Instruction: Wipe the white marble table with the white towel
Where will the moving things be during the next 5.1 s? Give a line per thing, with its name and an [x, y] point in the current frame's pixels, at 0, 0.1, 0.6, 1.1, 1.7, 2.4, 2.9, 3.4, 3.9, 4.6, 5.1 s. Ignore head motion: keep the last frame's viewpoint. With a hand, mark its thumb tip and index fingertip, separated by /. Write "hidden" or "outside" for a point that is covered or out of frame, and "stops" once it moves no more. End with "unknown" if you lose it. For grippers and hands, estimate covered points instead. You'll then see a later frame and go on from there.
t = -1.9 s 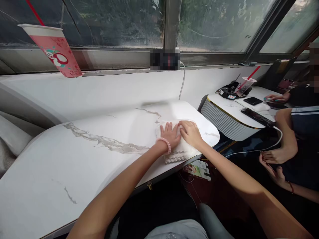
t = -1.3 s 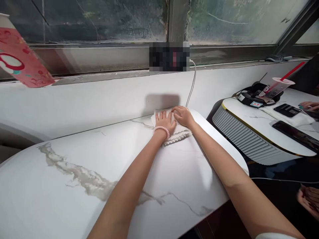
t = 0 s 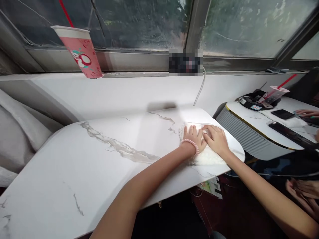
white towel: [203, 146] [192, 138] [156, 121] [167, 164] [134, 155] [122, 127] [101, 172] [48, 207] [75, 137] [62, 153] [42, 216]
left hand: [204, 140]/[199, 130] [192, 131]/[189, 125] [154, 115]/[155, 111] [164, 156]/[162, 143] [131, 147]/[133, 137] [118, 121]/[120, 115] [94, 166]/[98, 152] [48, 187]/[66, 167] [73, 129]/[80, 123] [57, 145]/[64, 139] [33, 220]/[20, 195]
right hand: [204, 134]/[200, 132] [193, 127]/[190, 125] [158, 113]/[155, 112] [168, 149]/[163, 145] [135, 142]/[132, 141] [121, 117]/[120, 117] [100, 158]/[97, 156] [38, 200]/[27, 194] [74, 128]/[71, 126] [60, 143]/[58, 143] [31, 210]/[32, 205]

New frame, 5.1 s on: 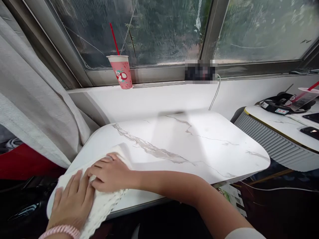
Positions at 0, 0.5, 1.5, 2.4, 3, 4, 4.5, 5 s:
white towel: [95, 189] [123, 148] [147, 182] [163, 125] [184, 160] [187, 122] [196, 129] [225, 157]
left hand: [88, 193]/[83, 171] [121, 139]/[119, 135] [144, 174]/[139, 160] [162, 120]/[160, 115] [180, 150]/[174, 140] [187, 115]/[185, 112] [196, 124]/[192, 119] [227, 152]/[214, 140]
right hand: [91, 182]/[90, 179] [123, 138]/[119, 138] [147, 172]/[140, 168] [164, 120]/[160, 119] [184, 154]/[175, 147] [188, 116]/[185, 112] [197, 125]/[193, 120] [227, 150]/[218, 142]

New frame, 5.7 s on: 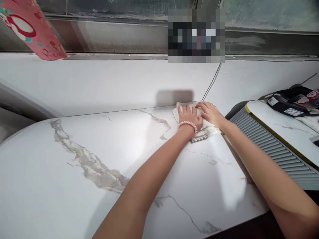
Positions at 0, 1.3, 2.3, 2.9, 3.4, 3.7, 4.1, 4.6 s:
white towel: [196, 121] [227, 164] [189, 122] [173, 212] [141, 153] [143, 127] [140, 121] [133, 142]
left hand: [199, 116]/[193, 108] [231, 160]/[217, 141] [192, 116]/[187, 108] [176, 201]/[172, 169] [137, 138]/[140, 130] [138, 117]/[140, 112] [137, 111]/[139, 108] [130, 134]/[132, 124]
right hand: [201, 115]/[194, 110] [230, 151]/[218, 141] [195, 114]/[191, 106] [182, 195]/[173, 171] [144, 139]/[141, 132] [144, 116]/[142, 113] [143, 109]/[143, 107] [135, 131]/[136, 127]

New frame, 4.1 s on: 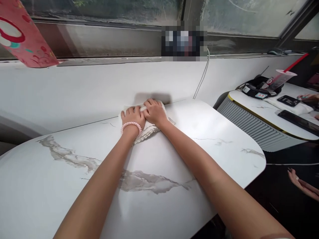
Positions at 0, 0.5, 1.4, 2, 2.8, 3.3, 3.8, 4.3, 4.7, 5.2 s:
white towel: [145, 121] [144, 142] [102, 179] [101, 139] [91, 152] outside [27, 199] [41, 153] [18, 185] outside
left hand: [141, 111]/[140, 109] [142, 133]/[139, 125] [99, 167]/[97, 150] [94, 127]/[99, 120] [83, 143]/[86, 133] outside/[35, 225] [22, 188]/[35, 166] [27, 142]/[37, 131] outside/[7, 163] outside
right hand: [146, 109]/[144, 107] [146, 130]/[144, 127] [97, 163]/[100, 156] [96, 123]/[99, 124] [87, 140]/[90, 137] outside [15, 191]/[4, 190] [28, 143]/[26, 142] outside outside

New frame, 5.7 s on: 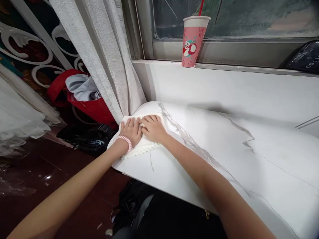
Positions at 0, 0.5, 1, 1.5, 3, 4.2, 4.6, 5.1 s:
white towel: [141, 135] [166, 110] [163, 131] [170, 162] [204, 141] [233, 134] [232, 124] [245, 141]
left hand: [140, 127]/[139, 119] [165, 104]/[165, 100] [162, 124]/[163, 116] [172, 153]/[168, 138] [208, 133]/[203, 124] [240, 127]/[235, 119] [239, 118]/[236, 112] [253, 135]/[247, 125]
right hand: [142, 127]/[138, 124] [168, 105]/[164, 103] [165, 124]/[161, 120] [175, 156]/[168, 149] [213, 136]/[205, 130] [242, 128]/[236, 121] [242, 118]/[237, 113] [256, 136]/[249, 128]

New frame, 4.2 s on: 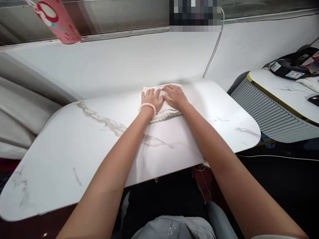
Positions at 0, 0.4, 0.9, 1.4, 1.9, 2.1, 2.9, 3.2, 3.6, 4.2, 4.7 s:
white towel: [162, 104] [161, 95] [171, 106] [194, 140] [190, 111] [188, 98] [190, 93] [201, 108] [238, 129] [213, 101] [201, 91]
left hand: [162, 96]/[160, 90] [161, 87]/[160, 82] [172, 98]/[169, 91] [195, 129]/[186, 116] [194, 102]/[187, 94] [190, 90]/[184, 84] [191, 85]/[187, 80] [204, 99]/[197, 92] [242, 119]/[231, 107] [215, 91]/[210, 86] [202, 81]/[197, 77]
right hand: [164, 95]/[160, 91] [164, 86]/[161, 83] [175, 98]/[171, 93] [197, 129]/[190, 119] [195, 101]/[190, 96] [191, 89]/[185, 86] [194, 84]/[189, 82] [207, 99]/[201, 94] [247, 120]/[236, 112] [217, 91]/[213, 88] [204, 81]/[200, 79]

